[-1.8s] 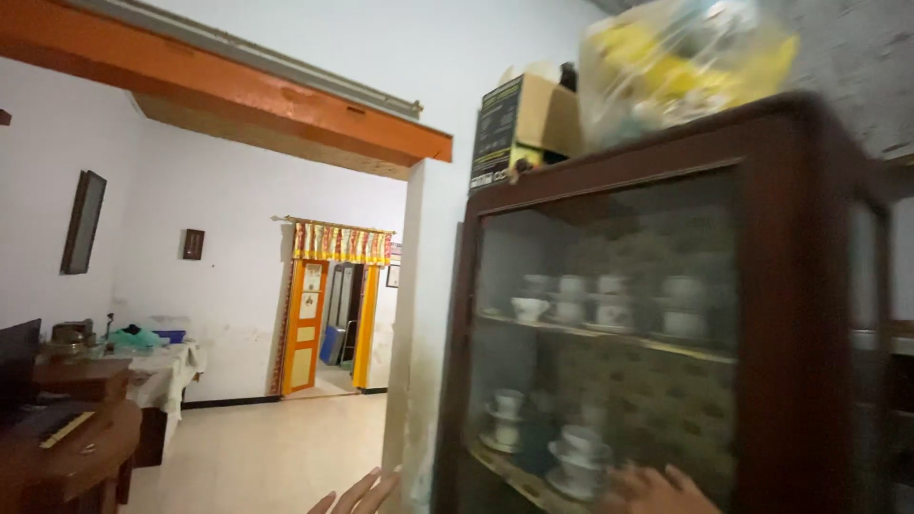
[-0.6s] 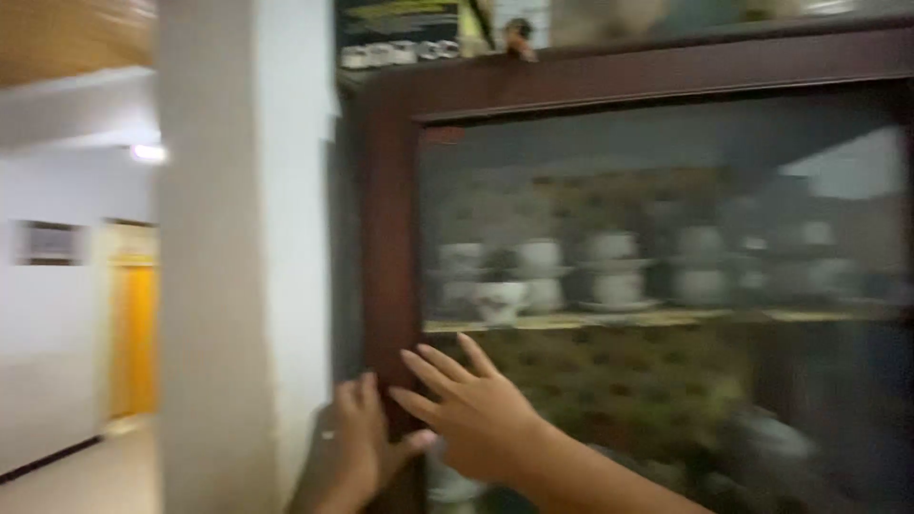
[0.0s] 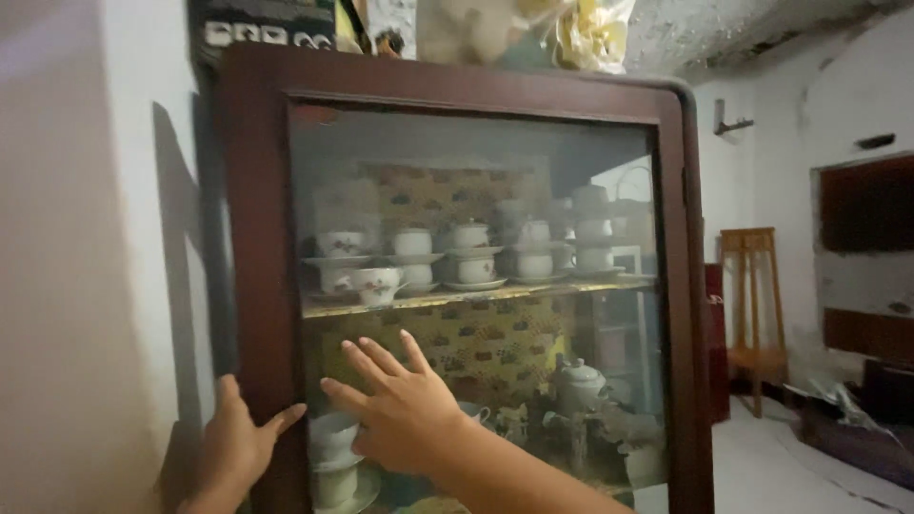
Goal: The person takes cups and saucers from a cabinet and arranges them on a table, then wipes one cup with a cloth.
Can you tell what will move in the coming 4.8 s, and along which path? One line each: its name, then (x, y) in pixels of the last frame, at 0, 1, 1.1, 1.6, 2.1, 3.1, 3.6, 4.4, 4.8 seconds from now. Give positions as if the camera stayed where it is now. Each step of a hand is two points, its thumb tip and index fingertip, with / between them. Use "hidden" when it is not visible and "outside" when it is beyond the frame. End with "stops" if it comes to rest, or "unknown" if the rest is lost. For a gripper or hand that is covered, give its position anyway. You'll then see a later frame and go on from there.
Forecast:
wood-framed glass cabinet door: (486, 357) (754, 505) (798, 505) outside outside outside (903, 364) (857, 327) (743, 335)
left hand: (306, 408)/(235, 387) outside outside outside outside outside outside outside outside

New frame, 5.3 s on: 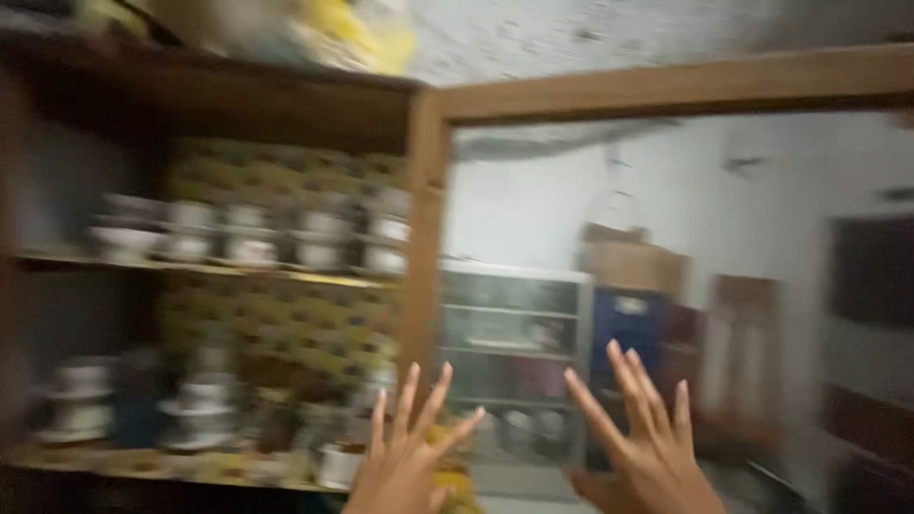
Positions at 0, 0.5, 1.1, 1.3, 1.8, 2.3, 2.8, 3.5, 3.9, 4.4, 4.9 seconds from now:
white floral teacup with saucer: (204, 400) (204, 400) (204, 400) (204, 400) (204, 400) (216, 390) (200, 387) (229, 449) outside hidden hidden
left hand: (453, 497)/(481, 411) (171, 414)/(191, 363) (135, 452)/(153, 403) (162, 455)/(168, 421) (137, 426)/(157, 395) (132, 424)/(160, 391) (150, 416)/(166, 390) (222, 406)/(259, 420) outside unknown
right hand: (567, 474)/(571, 368) (266, 399)/(272, 347) (220, 427)/(252, 420) (237, 431)/(271, 441) (201, 402)/(240, 413) (207, 412)/(243, 407) (191, 411)/(231, 404) (217, 496)/(271, 459) outside unknown

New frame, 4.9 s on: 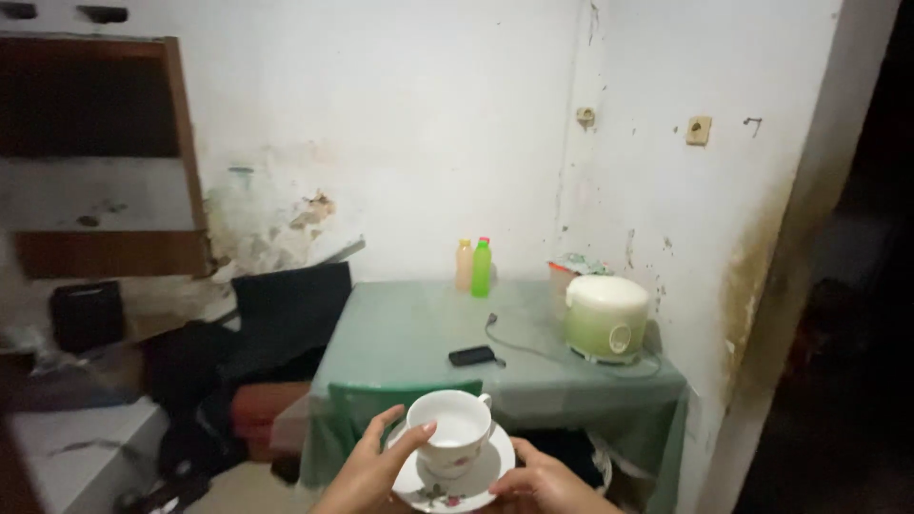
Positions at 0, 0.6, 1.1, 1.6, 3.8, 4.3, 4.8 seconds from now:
white floral teacup with saucer: (451, 445) (428, 357) (428, 344) (423, 346) hidden hidden hidden
left hand: (428, 419)/(400, 414) (391, 365)/(373, 373) (384, 367)/(370, 375) (368, 361)/(365, 375) unknown
right hand: (498, 482)/(488, 447) (451, 376)/(458, 362) (437, 356)/(447, 351) (428, 355)/(436, 353) unknown

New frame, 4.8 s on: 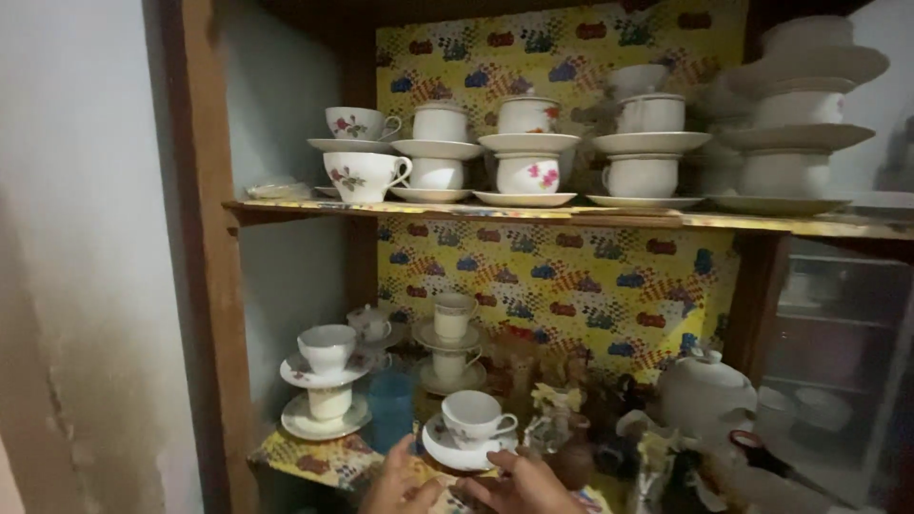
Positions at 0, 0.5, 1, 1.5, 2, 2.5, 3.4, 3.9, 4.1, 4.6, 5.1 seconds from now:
white floral teacup with saucer: (470, 428) (470, 428) (466, 441) (525, 485) outside hidden hidden hidden hidden hidden hidden
left hand: (433, 479)/(407, 441) (418, 468)/(411, 437) (429, 476)/(408, 451) (477, 492)/(467, 463) outside unknown
right hand: (493, 456)/(485, 458) (488, 463)/(484, 453) (491, 479)/(503, 457) outside/(575, 506) outside unknown

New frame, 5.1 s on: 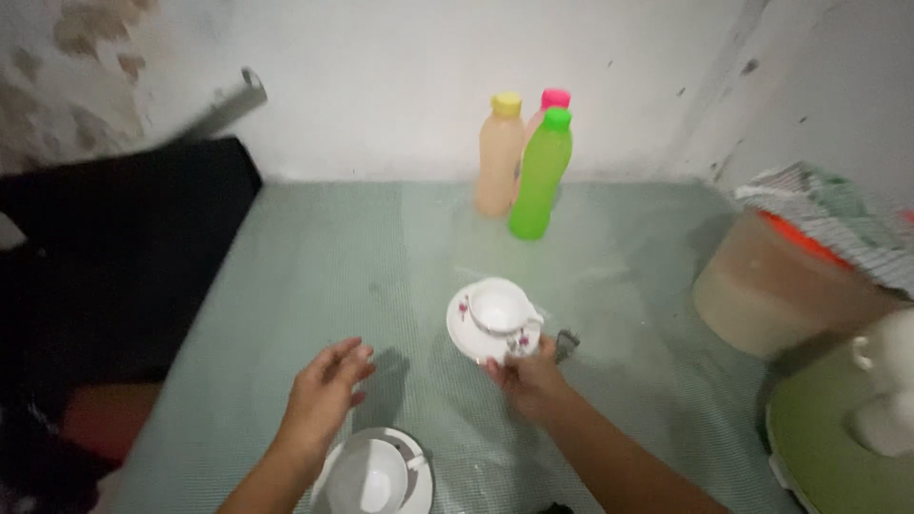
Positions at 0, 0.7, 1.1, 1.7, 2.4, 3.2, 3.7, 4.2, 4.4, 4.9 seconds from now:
white floral teacup with saucer: (371, 480) (371, 480) (371, 480) (374, 494) (401, 323) (400, 303) (401, 309) (401, 309) hidden hidden
white floral teacup with saucer: (496, 317) (491, 281) (492, 286) (492, 286) (492, 286) (492, 286) (492, 286) hidden hidden hidden
left hand: (363, 349)/(357, 346) (362, 337)/(359, 342) (354, 383)/(343, 386) (360, 464)/(332, 474) (361, 354)/(318, 363) (305, 382)/(257, 386) outside unknown
right hand: (503, 359)/(530, 335) (491, 316)/(509, 299) (480, 373)/(476, 360) (432, 494)/(416, 439) (428, 352)/(446, 315) (421, 333)/(429, 328) outside/(212, 465) unknown

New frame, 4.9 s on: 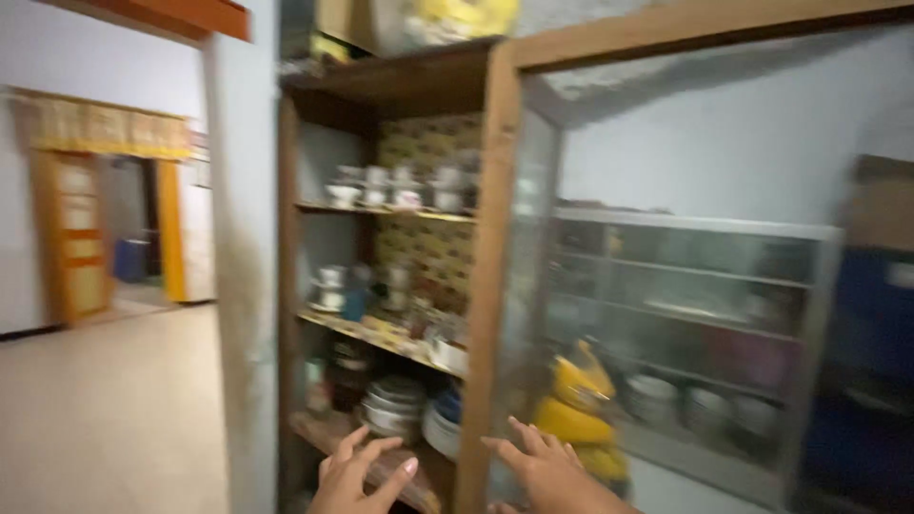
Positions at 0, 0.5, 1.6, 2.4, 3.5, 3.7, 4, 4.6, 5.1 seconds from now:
white floral teacup with saucer: (330, 280) (330, 280) (330, 280) (358, 289) (365, 272) (375, 277) (379, 282) (377, 287) (386, 328)
blue plastic tumbler: (354, 303) (354, 303) (354, 303) (354, 303) (354, 303) (377, 314) (404, 328) (385, 303) (417, 340)
left hand: (409, 458)/(394, 442) (330, 377)/(317, 366) (316, 311)/(310, 310) (356, 322)/(349, 320) unknown
right hand: (495, 507)/(491, 441) (390, 380)/(387, 356) (341, 300)/(343, 306) (357, 299)/(378, 308) (365, 287)/(387, 286) (376, 293)/(399, 293) (378, 300)/(406, 303) (376, 309)/(405, 308) (387, 369)/(431, 361)

